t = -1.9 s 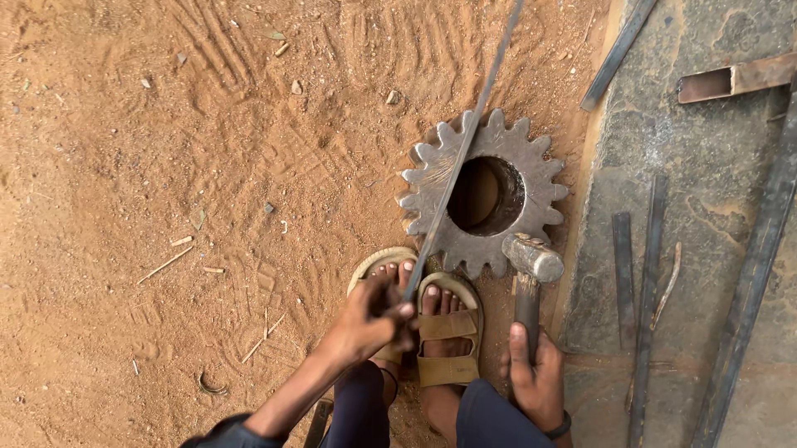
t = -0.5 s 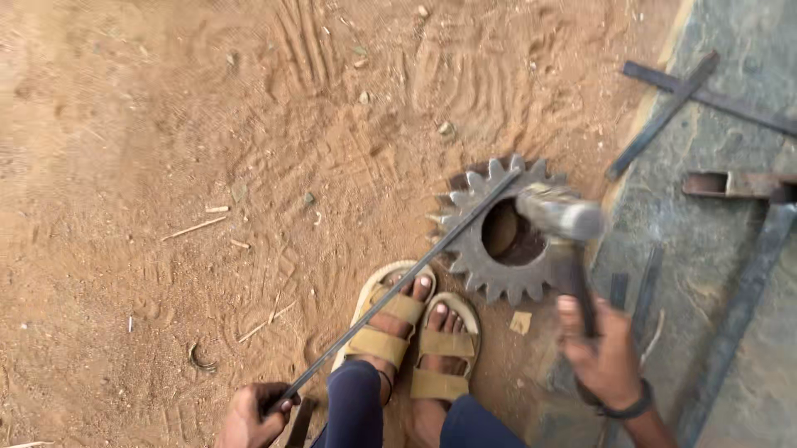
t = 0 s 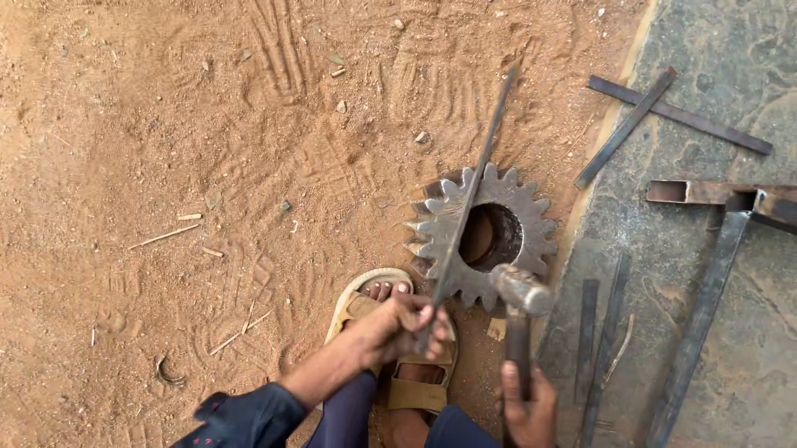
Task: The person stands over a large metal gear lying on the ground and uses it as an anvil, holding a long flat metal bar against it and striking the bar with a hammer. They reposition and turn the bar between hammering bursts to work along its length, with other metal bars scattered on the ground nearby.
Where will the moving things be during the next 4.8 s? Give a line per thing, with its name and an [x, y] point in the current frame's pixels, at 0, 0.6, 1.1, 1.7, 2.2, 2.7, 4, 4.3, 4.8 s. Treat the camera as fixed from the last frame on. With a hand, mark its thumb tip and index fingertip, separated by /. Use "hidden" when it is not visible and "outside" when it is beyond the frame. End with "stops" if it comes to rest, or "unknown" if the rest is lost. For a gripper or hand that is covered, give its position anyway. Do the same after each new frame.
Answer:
long thin flat metal bar: [468, 205] [531, 194] [547, 190] [492, 209] [443, 207] [399, 289] [565, 212] [576, 208] [584, 209]
hammer with steel head and dark handle: [518, 339] [489, 365] [486, 364] [490, 355] [516, 338] [706, 324] [487, 348] [488, 352] [487, 358]
left hand: [442, 309]/[451, 316] [533, 266]/[560, 283] [558, 245]/[589, 265] [478, 307]/[493, 318] [342, 327]/[351, 324] [294, 399]/[302, 390] [570, 289]/[588, 289] [581, 283]/[601, 286] [585, 282]/[581, 299]
right hand: [504, 359]/[501, 366] [476, 361]/[475, 354] [470, 362]/[464, 369] [466, 360]/[463, 366] [497, 368]/[492, 380] [580, 330]/[565, 331] [474, 350]/[469, 363] [472, 353]/[466, 366] [471, 356]/[467, 364]

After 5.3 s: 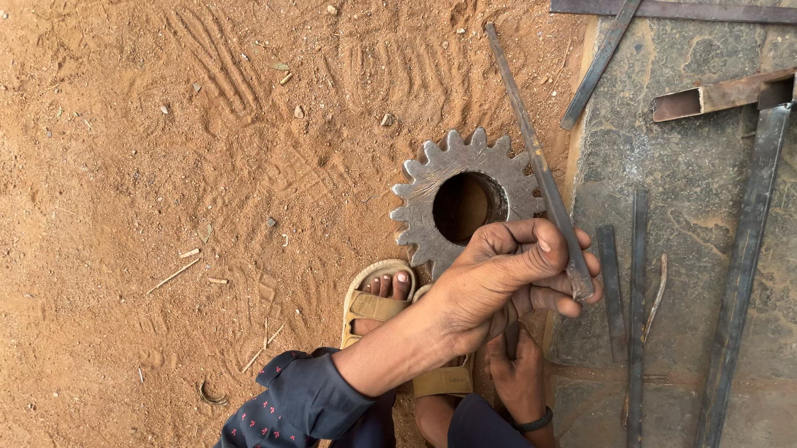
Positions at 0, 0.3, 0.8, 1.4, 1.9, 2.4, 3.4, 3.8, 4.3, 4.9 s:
long thin flat metal bar: [538, 162] [535, 165] [474, 177] [449, 191] [415, 229] [407, 244] [409, 269] [417, 261] [453, 165] [477, 199]
hammer with steel head and dark handle: [512, 330] [511, 329] [499, 298] [501, 298] [505, 300] [510, 299] [512, 233] [566, 273] [530, 301] [532, 312]
left hand: [554, 244]/[558, 266] [560, 244]/[572, 264] [429, 311]/[408, 299] [367, 298]/[378, 313] [326, 332]/[325, 339] [315, 347]/[306, 359] [325, 371]/[318, 373] [330, 368]/[329, 380] [405, 276]/[415, 301] [478, 245]/[511, 274]
right hand: [490, 332]/[491, 337] [492, 333]/[494, 342] [486, 324]/[487, 339] [489, 323]/[488, 335] [493, 329]/[485, 328] [502, 332]/[488, 339] [512, 274]/[514, 281] [559, 316]/[546, 327] [521, 334]/[517, 349] [514, 336]/[515, 344]

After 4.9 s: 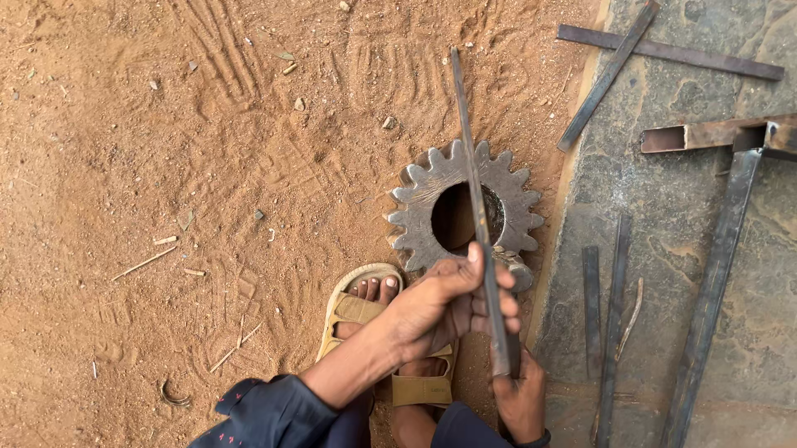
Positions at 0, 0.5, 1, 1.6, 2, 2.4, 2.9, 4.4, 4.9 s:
long thin flat metal bar: [478, 209] [505, 202] [512, 201] [522, 198] [520, 198] [516, 194] [521, 196] [515, 200] [435, 141]
hammer with steel head and dark handle: [513, 326] [505, 332] [503, 335] [501, 335] [501, 333] [502, 333] [502, 331] [502, 330] [490, 284]
left hand: [475, 255]/[505, 286] [499, 222]/[544, 256] [502, 217]/[553, 254] [517, 214]/[570, 234] [517, 205]/[582, 229] [514, 203]/[583, 224] [519, 200]/[585, 229] [502, 206]/[552, 251] [422, 176]/[430, 212]
right hand: [494, 349]/[493, 356] [491, 346]/[489, 366] [487, 346]/[487, 366] [486, 346]/[485, 365] [485, 347]/[485, 366] [486, 346]/[485, 366] [486, 346]/[486, 362] [484, 345]/[484, 364] [474, 291]/[474, 307]

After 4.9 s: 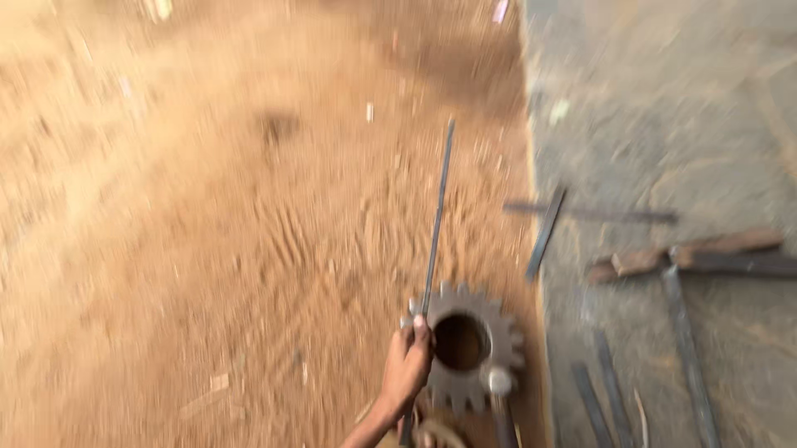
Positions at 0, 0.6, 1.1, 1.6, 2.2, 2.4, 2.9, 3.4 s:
long thin flat metal bar: [428, 284] [400, 297] [442, 302] [441, 289] [464, 311] [467, 310] [471, 303] [461, 318]
hammer with steel head and dark handle: [502, 413] [500, 422] [509, 438] [511, 440] outside outside outside outside
left hand: [422, 310]/[432, 340] [407, 265]/[417, 290] [427, 372]/[456, 392] [463, 368]/[478, 374] [479, 367]/[508, 376] [481, 363]/[512, 372] [487, 354]/[509, 366] [476, 380]/[489, 395]
right hand: [487, 420]/[492, 441] [479, 420]/[484, 435] outside outside outside outside outside outside

